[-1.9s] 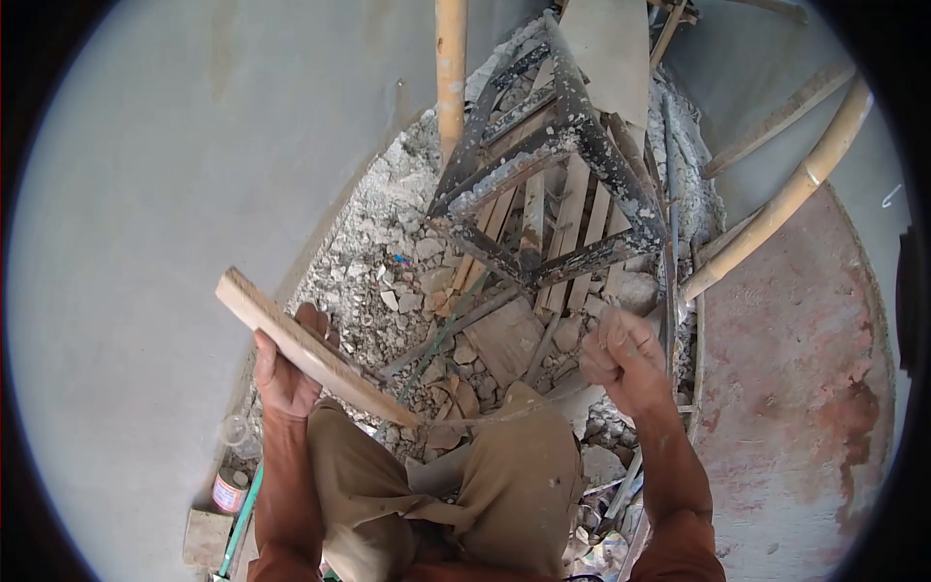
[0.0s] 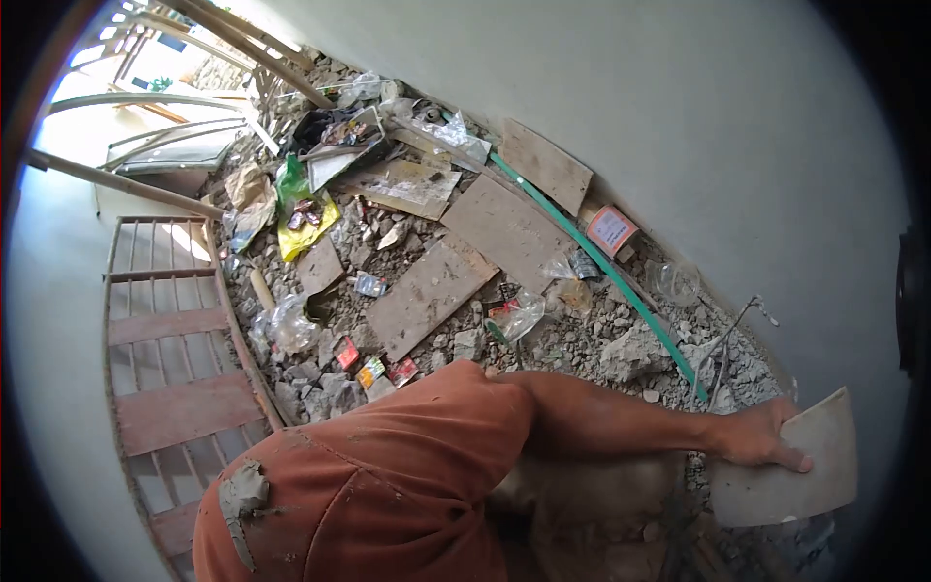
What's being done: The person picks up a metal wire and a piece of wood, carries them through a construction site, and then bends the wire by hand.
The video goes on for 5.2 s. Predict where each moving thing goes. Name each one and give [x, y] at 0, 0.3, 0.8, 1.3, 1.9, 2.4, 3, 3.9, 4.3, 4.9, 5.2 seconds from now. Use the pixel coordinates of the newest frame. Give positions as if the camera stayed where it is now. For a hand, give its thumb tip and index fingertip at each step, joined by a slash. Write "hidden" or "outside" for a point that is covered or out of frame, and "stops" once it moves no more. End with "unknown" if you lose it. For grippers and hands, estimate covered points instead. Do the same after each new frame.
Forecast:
flat rectangular wooden board: [786, 466] [764, 446] [294, 422] [169, 448] [202, 458] [231, 495] [225, 475] [233, 465] [232, 463] [246, 465] [244, 466]
long bent metal wire: hidden hidden [618, 531] [462, 532] [407, 389] [409, 369] [417, 326] [412, 310] [404, 325] stops
thin crooked metal wire: [730, 332] [729, 299] hidden hidden [211, 420] [249, 460] [253, 443] [260, 433] stops
left hand: [808, 463]/[809, 456] [792, 435]/[777, 432] [275, 425]/[321, 387] [168, 444]/[183, 437] [194, 450]/[208, 460] [218, 484]/[233, 495] [213, 465]/[230, 475] [212, 455]/[236, 470] [210, 455]/[232, 468] [223, 462]/[244, 474] [221, 465]/[242, 476]
right hand: [719, 577]/outside outside outside [508, 495]/[513, 512] [405, 317]/[425, 335] [410, 320]/[429, 330] [425, 285]/[442, 290] [415, 285]/[432, 288] [409, 298]/[421, 297] [413, 293]/[430, 295] [404, 300]/[421, 299]

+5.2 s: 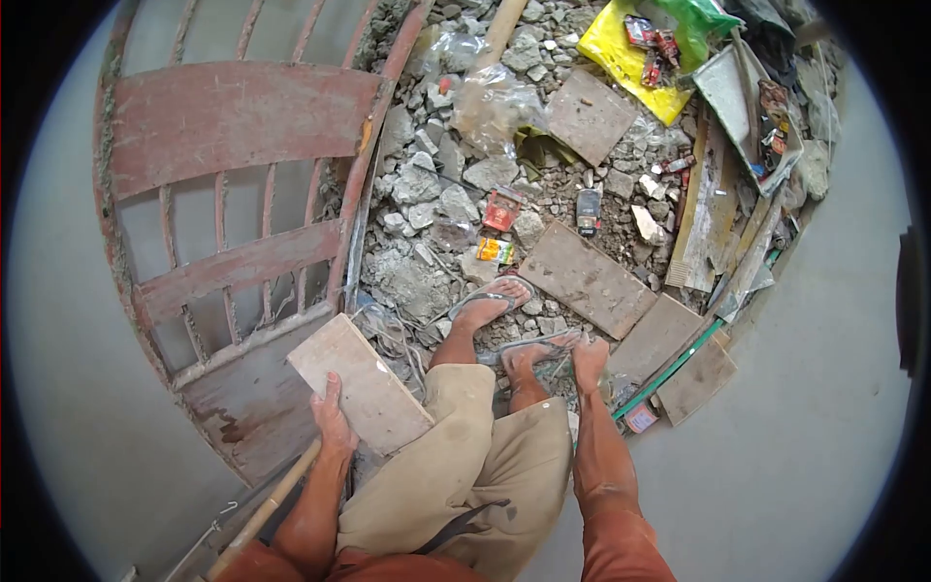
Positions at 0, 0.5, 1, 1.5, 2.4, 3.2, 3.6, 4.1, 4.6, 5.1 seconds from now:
flat rectangular wooden board: [361, 384] [341, 397] [332, 355] [562, 234] [443, 178] stops
long bent metal wire: [560, 342] [568, 361] [590, 382] [605, 409] [467, 507] hidden hidden outside outside [500, 372]
thin crooked metal wire: [400, 342] hidden hidden hidden hidden hidden hidden hidden hidden [547, 208]
left hand: [331, 373]/[338, 364] [312, 381]/[315, 372] [288, 336]/[302, 322] [559, 189]/[564, 193] [574, 240]/[623, 233] unknown
right hand: [584, 330]/[587, 341] [612, 350]/[620, 363] [681, 397]/[666, 414] [634, 441]/[620, 456] outside unknown

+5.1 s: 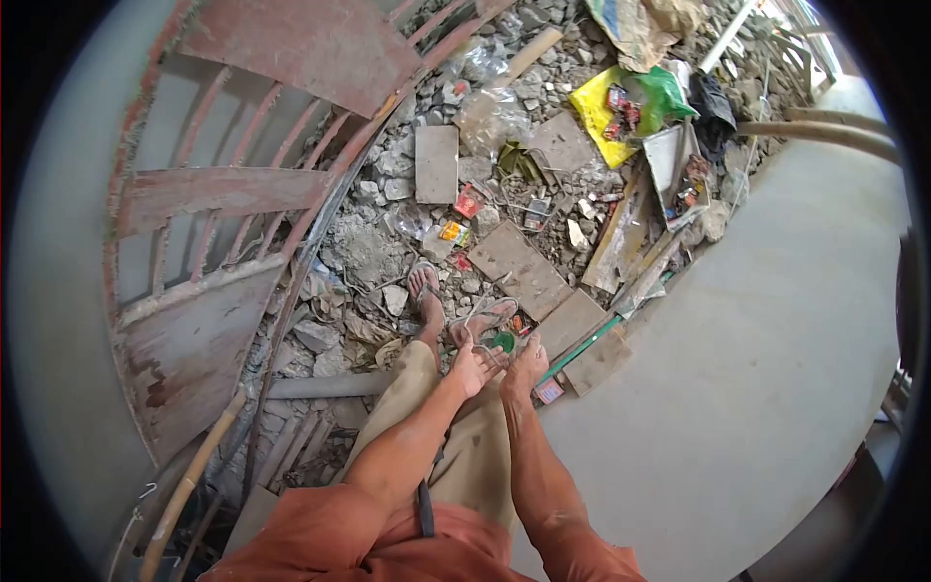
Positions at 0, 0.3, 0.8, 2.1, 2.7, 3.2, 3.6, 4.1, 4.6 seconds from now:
long bent metal wire: [480, 323] [488, 312] [466, 306] [466, 308] [460, 303] [457, 297] [455, 325] [512, 475] [452, 373]
left hand: [472, 329]/[493, 344] [476, 309]/[482, 313] [480, 317]/[488, 321] [475, 284]/[484, 286] [448, 281]/[459, 281] [463, 298]/[473, 294] [431, 317]/[442, 326] [449, 404]/[431, 408] [394, 407]/[406, 419]
right hand: [540, 329]/[528, 344] [529, 307]/[522, 321] [530, 293]/[530, 310] [506, 265]/[508, 282] [484, 260]/[489, 275] [476, 258]/[479, 270] [535, 244]/[542, 262] [565, 320]/[572, 329] [472, 285]/[480, 281]

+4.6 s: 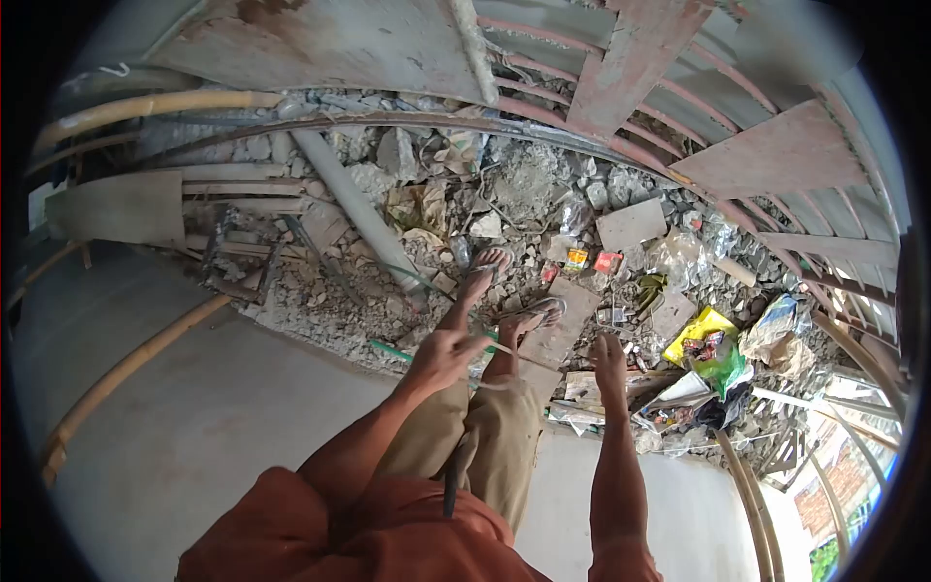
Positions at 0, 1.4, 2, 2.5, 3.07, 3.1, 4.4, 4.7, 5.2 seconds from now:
long bent metal wire: [531, 364] [483, 270] [436, 152] [348, 434] [248, 450] [238, 455] [310, 450] [332, 444] [313, 438]
left hand: [483, 339]/[469, 351] [384, 289]/[401, 310] [345, 304]/[372, 302] [249, 321]/[266, 305] [199, 376]/[213, 353] [191, 379]/[206, 353] [211, 302]/[238, 307] [245, 300]/[260, 322] [185, 326]/[218, 326]
right hand: [599, 335]/[597, 334] [533, 277]/[548, 284] [549, 274]/[561, 278] [390, 496]/[420, 500] [324, 568]/[395, 565] outside/[388, 577] [354, 527]/[388, 540] [365, 517]/[392, 527] [405, 497]/[449, 500]

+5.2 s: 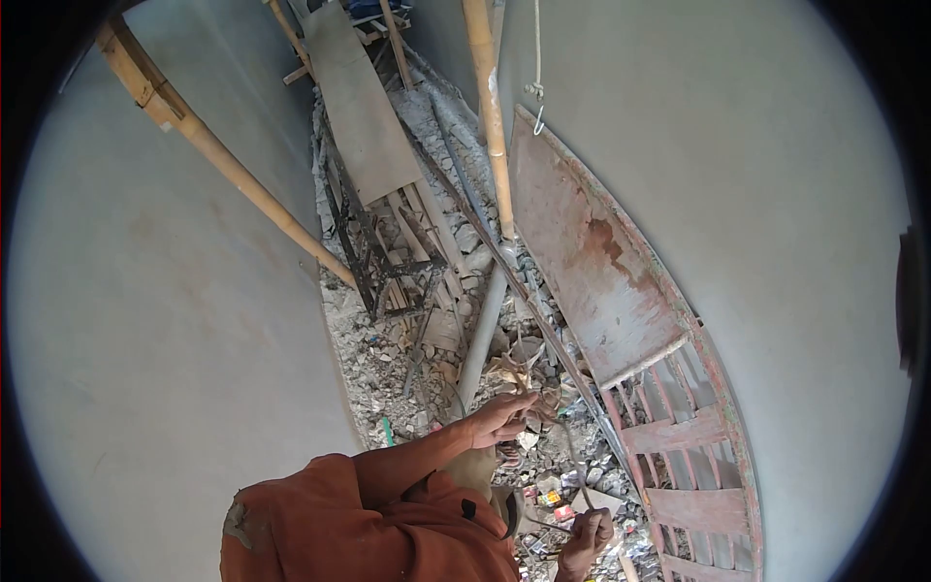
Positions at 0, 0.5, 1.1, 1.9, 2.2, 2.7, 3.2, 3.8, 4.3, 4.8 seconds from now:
long bent metal wire: [579, 480] [591, 468] [591, 461] [569, 458] [568, 444] [576, 444] [568, 447] [578, 475] [586, 484] [568, 514]
short hooked metal wire: hidden hidden hidden [509, 378] [529, 382] [534, 387] [534, 382] [542, 401] [561, 418] [574, 444]
left hand: [534, 389]/[546, 409] [530, 384]/[533, 395] [512, 385]/[519, 388] [512, 398]/[519, 402] [519, 395]/[521, 402] [530, 400]/[531, 402] [538, 398]/[539, 392] [547, 417]/[548, 417] [561, 433]/[562, 437] [568, 459]/[569, 454]
right hand: [601, 509]/[584, 524] [614, 495]/[597, 511] [613, 473]/[597, 491] [584, 489]/[582, 496] [581, 461]/[573, 470] [584, 460]/[577, 473] [572, 463]/[566, 473] [579, 488]/[569, 492] [584, 490]/[588, 489] [568, 508]/[572, 515]

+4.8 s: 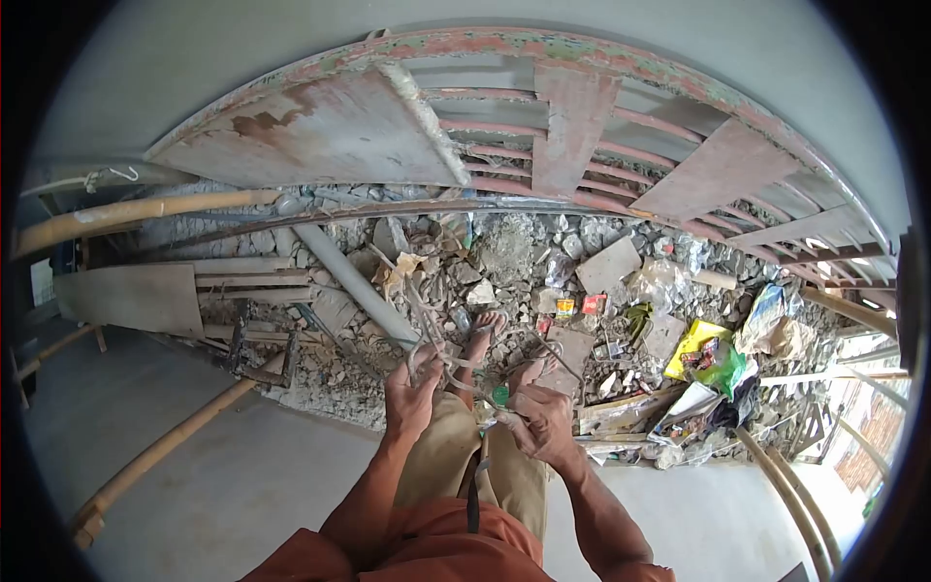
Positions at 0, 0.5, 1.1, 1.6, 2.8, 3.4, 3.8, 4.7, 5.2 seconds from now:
long bent metal wire: [516, 412] [560, 408] [519, 475] outside hidden hidden hidden [602, 492] [588, 372]
short hooked metal wire: [429, 332] [512, 348] [481, 415] [575, 518] hidden hidden hidden [460, 262] [482, 367]
left hand: [439, 357]/[442, 343] [527, 365]/[541, 374] [527, 479]/[537, 490] [547, 552]/[543, 549] outside unknown
right hand: [501, 412]/[520, 410] [574, 423]/[559, 425] [584, 527]/[623, 500] [596, 563]/[599, 555] [678, 401]/[681, 373] unknown

